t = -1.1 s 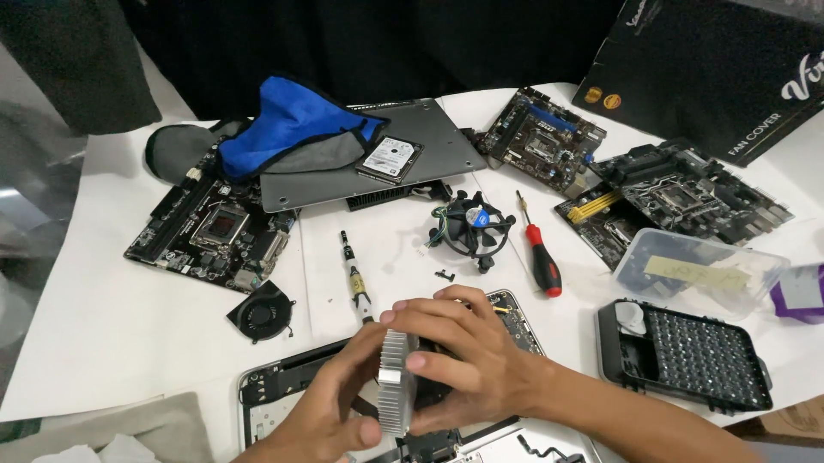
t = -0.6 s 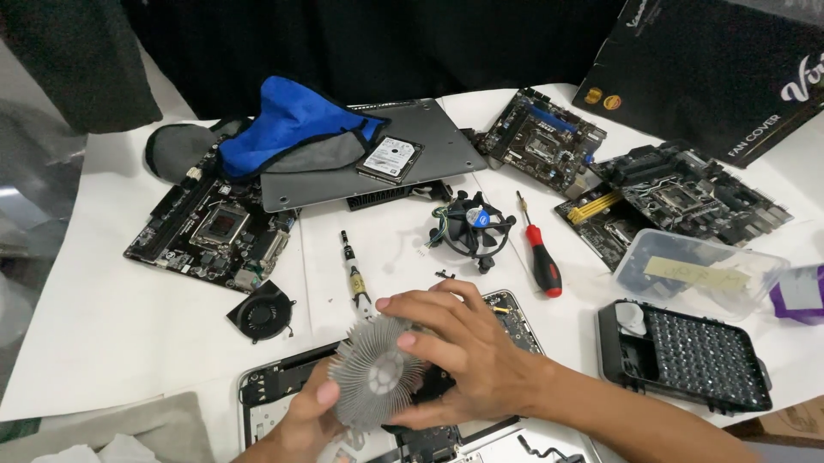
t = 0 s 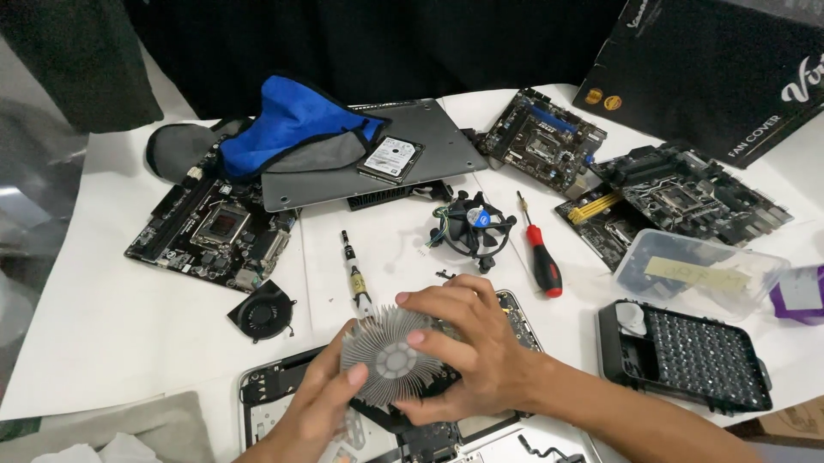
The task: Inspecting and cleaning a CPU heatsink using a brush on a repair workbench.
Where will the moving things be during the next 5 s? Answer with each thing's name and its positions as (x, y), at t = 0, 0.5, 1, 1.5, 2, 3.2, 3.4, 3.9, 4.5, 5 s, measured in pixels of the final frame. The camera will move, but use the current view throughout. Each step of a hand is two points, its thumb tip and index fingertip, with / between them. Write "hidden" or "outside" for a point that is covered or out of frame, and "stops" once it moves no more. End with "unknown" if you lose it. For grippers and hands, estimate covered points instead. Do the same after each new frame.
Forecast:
round finned aluminum CPU heatsink: (390, 359) (392, 367) (399, 348) (400, 349) (404, 347) (400, 361) (398, 359) (403, 359) (388, 348) (392, 350)
left hand: (365, 362)/(392, 321) (373, 362)/(395, 336) (366, 347)/(386, 327) (343, 329)/(387, 323) (351, 325)/(391, 320) (349, 340)/(390, 340) (353, 342)/(397, 334) (359, 327)/(385, 337) (345, 342)/(373, 333) (350, 376)/(341, 312)
right hand: (389, 401)/(412, 338) (386, 420)/(414, 345) (388, 392)/(427, 328) (393, 397)/(425, 328) (393, 395)/(426, 326) (411, 410)/(422, 339) (426, 409)/(422, 341) (442, 394)/(434, 344) (393, 397)/(431, 308) (419, 367)/(393, 317)

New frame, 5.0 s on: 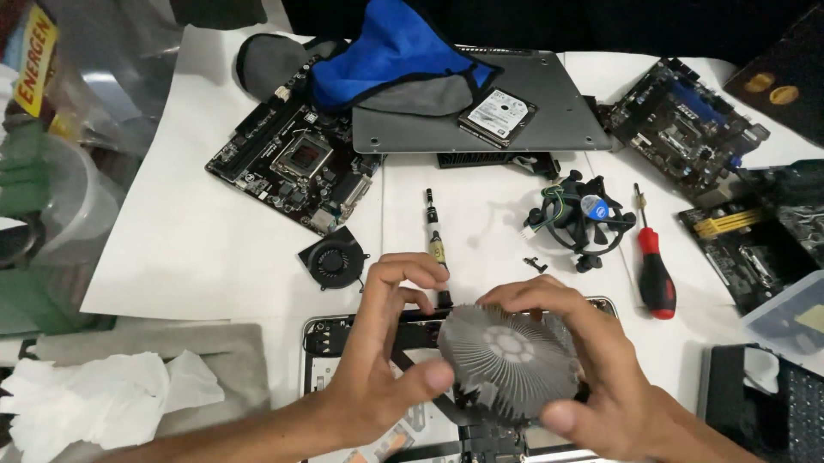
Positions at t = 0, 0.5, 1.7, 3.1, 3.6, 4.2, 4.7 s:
round finned aluminum CPU heatsink: (509, 360) (494, 361) (466, 362) (463, 363) (456, 354) stops
wooden-handled cleaning brush: hidden hidden (571, 363) (616, 362) (614, 353) (648, 404) (647, 423)
left hand: (461, 382)/(447, 295) (473, 353)/(438, 351) (482, 378)/(483, 341) (487, 362)/(489, 334) (484, 357)/(483, 326) (480, 352)/(481, 325) (477, 351)/(478, 326)
right hand: (552, 396)/(502, 314) (513, 354)/(523, 364) (573, 398)/(578, 351) (553, 361)/(562, 335) (546, 343)/(540, 311) (577, 382)/(546, 354) (575, 391)/(540, 355)

